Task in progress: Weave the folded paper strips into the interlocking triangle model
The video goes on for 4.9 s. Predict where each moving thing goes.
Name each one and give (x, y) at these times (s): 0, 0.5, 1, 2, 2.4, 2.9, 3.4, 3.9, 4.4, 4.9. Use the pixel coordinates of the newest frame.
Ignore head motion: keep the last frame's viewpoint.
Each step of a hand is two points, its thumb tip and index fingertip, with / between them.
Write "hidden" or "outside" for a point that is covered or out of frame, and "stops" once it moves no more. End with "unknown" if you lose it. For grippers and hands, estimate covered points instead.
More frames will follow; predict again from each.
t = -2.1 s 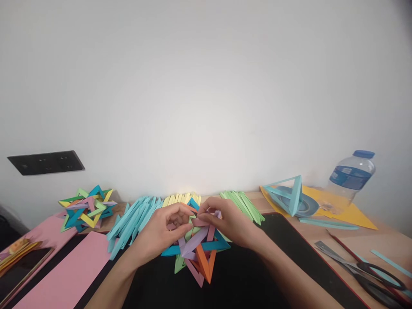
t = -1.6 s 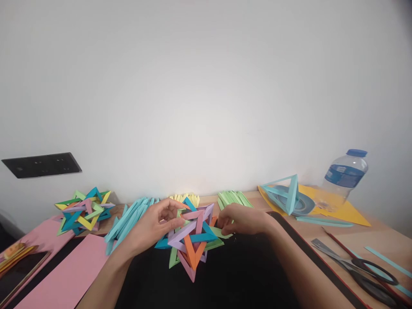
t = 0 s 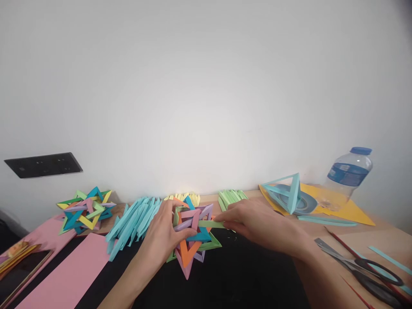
folded light green paper strip: (216, 225) (213, 231) (211, 228) (209, 223) (221, 229) (233, 224) (231, 217) (225, 213) (216, 211) (213, 212)
left hand: (195, 228)/(184, 211) (196, 229)/(188, 213) (189, 215)/(188, 212) (191, 216)/(189, 211) (191, 216)/(191, 213) (192, 221)/(191, 213) (190, 220)/(191, 212) (188, 218)/(189, 210) (188, 214)/(188, 207) (189, 212)/(191, 203)
right hand: (225, 222)/(221, 233) (230, 232)/(236, 251) (221, 229)/(217, 235) (214, 220)/(205, 224) (225, 229)/(217, 231) (245, 223)/(236, 223) (240, 218)/(233, 214) (233, 214)/(225, 210) (227, 209)/(217, 206) (223, 215)/(213, 210)

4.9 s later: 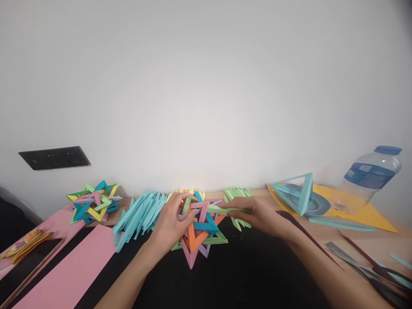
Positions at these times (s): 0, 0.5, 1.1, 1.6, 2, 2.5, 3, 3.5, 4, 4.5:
folded light green paper strip: (220, 209) (221, 217) (218, 214) (219, 220) (219, 214) (231, 226) (232, 227) (230, 227) (238, 228) (235, 217)
left hand: (194, 209)/(197, 200) (195, 210)/(197, 201) (196, 210)/(199, 201) (196, 210)/(199, 202) (198, 211)/(200, 202) (199, 212)/(203, 202) (201, 212)/(204, 203) (201, 214)/(205, 202) (201, 213)/(204, 200) (181, 207)/(185, 198)
right hand: (230, 213)/(219, 207) (227, 218)/(214, 215) (225, 214)/(215, 207) (221, 218)/(211, 215) (216, 213)/(218, 212) (217, 218)/(218, 213) (214, 218)/(216, 211) (222, 226)/(215, 208) (230, 225)/(229, 222) (225, 214)/(220, 208)

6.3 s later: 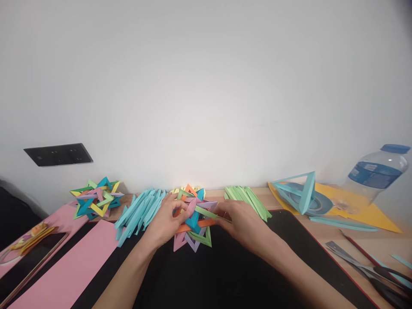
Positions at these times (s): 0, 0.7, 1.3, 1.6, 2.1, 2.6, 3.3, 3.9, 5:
folded light green paper strip: (209, 214) (207, 217) (210, 216) (210, 217) (208, 216) (208, 218) (204, 217) (208, 219) (189, 204)
right hand: (219, 218)/(219, 225) (211, 222)/(212, 224) (222, 221)/(214, 220) (219, 220)/(213, 220) (216, 219)/(213, 221) (209, 221)/(211, 220) (206, 219)/(208, 221) (210, 231)/(205, 217) (202, 198)/(197, 188)

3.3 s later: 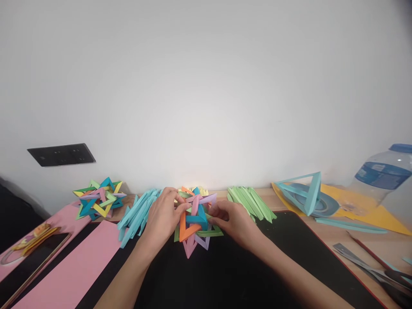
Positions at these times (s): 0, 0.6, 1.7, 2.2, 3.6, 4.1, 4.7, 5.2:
multicolored interlocking paper triangle model: (194, 221) (195, 221) (197, 219) (198, 219) (197, 222) (198, 224) (200, 224) (203, 224)
folded light green paper strip: (209, 218) (213, 220) (194, 204) (194, 206) (197, 206) (197, 206) (198, 206) (204, 206)
left hand: (187, 202)/(183, 209) (181, 201)/(180, 211) (185, 198)/(181, 207) (185, 199)/(184, 208) (194, 198)/(196, 196) (195, 206)/(201, 198) (199, 207)/(203, 198) (202, 207)/(204, 198)
right hand: (211, 220)/(213, 222) (215, 232)/(210, 217) (207, 198)/(202, 188) (202, 199)/(196, 197) (195, 206)/(196, 205) (195, 209)/(202, 206) (197, 207)/(201, 205) (203, 202)/(205, 205)

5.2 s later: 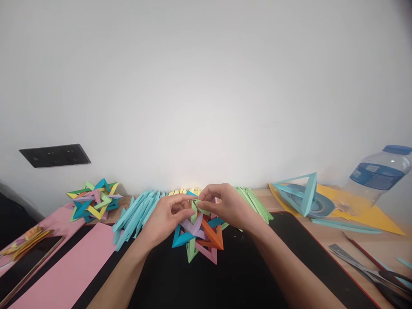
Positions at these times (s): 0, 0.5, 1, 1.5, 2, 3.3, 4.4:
left hand: (198, 209)/(200, 200) (198, 209)/(201, 201) (199, 208)/(202, 206) (198, 209)/(201, 204) (198, 210)/(203, 211) (193, 205)/(191, 201) (188, 200)/(193, 197)
right hand: (198, 204)/(201, 208) (199, 207)/(201, 209) (201, 211)/(196, 204) (205, 207)/(196, 209) (206, 211)/(189, 209) (193, 207)/(191, 205) (198, 204)/(192, 208)

